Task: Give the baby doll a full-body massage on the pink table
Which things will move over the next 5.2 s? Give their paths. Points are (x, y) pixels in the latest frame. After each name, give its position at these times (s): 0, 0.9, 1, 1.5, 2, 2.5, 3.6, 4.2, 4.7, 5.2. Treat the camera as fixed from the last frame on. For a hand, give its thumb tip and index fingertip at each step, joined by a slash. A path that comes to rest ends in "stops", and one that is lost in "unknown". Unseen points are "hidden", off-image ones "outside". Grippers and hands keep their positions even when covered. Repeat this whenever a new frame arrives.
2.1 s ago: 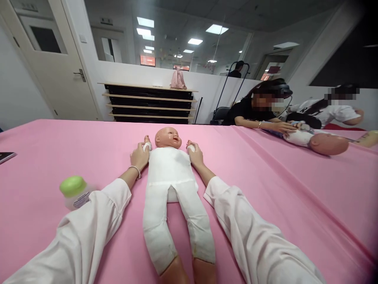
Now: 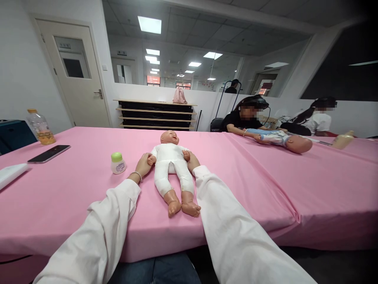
left hand: (151, 161)/(152, 156) (150, 161)/(153, 156) (150, 161)/(153, 156) (150, 160)/(153, 156) (150, 160)/(152, 155) (150, 161)/(153, 156) (155, 143)/(152, 139) (153, 155)/(152, 149) (155, 152)/(148, 142) (155, 141)/(153, 137)

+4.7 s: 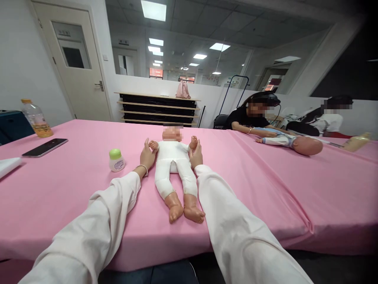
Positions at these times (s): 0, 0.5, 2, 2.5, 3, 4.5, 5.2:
left hand: (156, 149)/(149, 139) (157, 138)/(155, 133) (153, 159)/(157, 152) (153, 160)/(156, 152) (158, 143)/(154, 138) (153, 150)/(151, 146) (144, 146)/(144, 143)
right hand: (189, 149)/(197, 139) (190, 140)/(191, 134) unknown

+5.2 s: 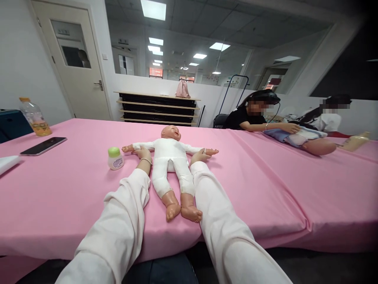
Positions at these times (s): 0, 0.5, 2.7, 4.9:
left hand: (143, 145)/(143, 142) (151, 142)/(140, 133) (145, 146)/(133, 143) (143, 147)/(128, 145)

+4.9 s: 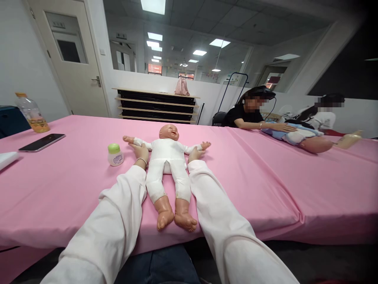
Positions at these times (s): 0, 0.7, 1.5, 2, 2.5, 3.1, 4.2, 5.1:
left hand: (143, 144)/(128, 142) (153, 145)/(154, 134) (145, 143)/(130, 140) (152, 145)/(152, 134) (146, 143)/(134, 137) (144, 142)/(132, 140) (153, 145)/(157, 135) (146, 143)/(133, 137)
right hand: (196, 143)/(201, 137) (180, 146)/(178, 138) (197, 145)/(203, 141) (180, 147)/(175, 138) (185, 143)/(188, 136) (195, 146)/(201, 142) (180, 147)/(177, 139) (193, 146)/(202, 140)

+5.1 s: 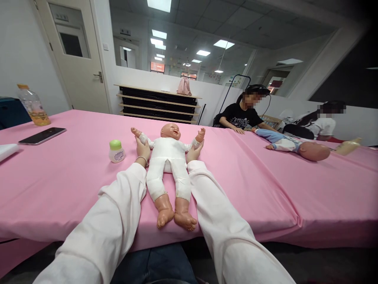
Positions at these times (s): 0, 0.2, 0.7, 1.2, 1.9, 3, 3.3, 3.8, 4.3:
left hand: (147, 141)/(135, 135) (148, 141)/(136, 134) (148, 141)/(136, 134) (153, 142)/(149, 130) (153, 143)/(151, 132) (148, 141)/(136, 137) (149, 142)/(140, 133) (154, 145)/(158, 134) (146, 142)/(132, 137)
right hand: (194, 146)/(203, 140) (192, 144)/(203, 138) (199, 144)/(207, 144) (184, 145)/(182, 136) (182, 146)/(180, 138) (192, 145)/(198, 141) (189, 144)/(194, 138) (181, 146)/(177, 138) (194, 143)/(198, 137)

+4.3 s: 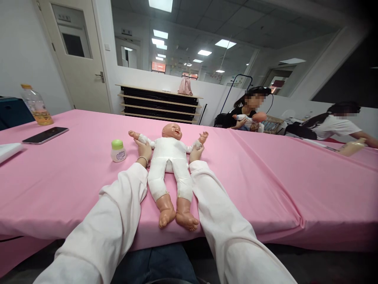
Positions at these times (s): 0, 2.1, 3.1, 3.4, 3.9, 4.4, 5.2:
left hand: (147, 142)/(133, 137) (152, 141)/(142, 131) (147, 143)/(136, 135) (146, 142)/(135, 136) (147, 141)/(135, 136) (148, 141)/(136, 133) (156, 144)/(162, 135)
right hand: (195, 143)/(199, 137) (190, 144)/(194, 135) (193, 142)/(195, 138) (199, 144)/(202, 142) (196, 144)/(205, 141) (191, 144)/(199, 136) (181, 146)/(177, 137)

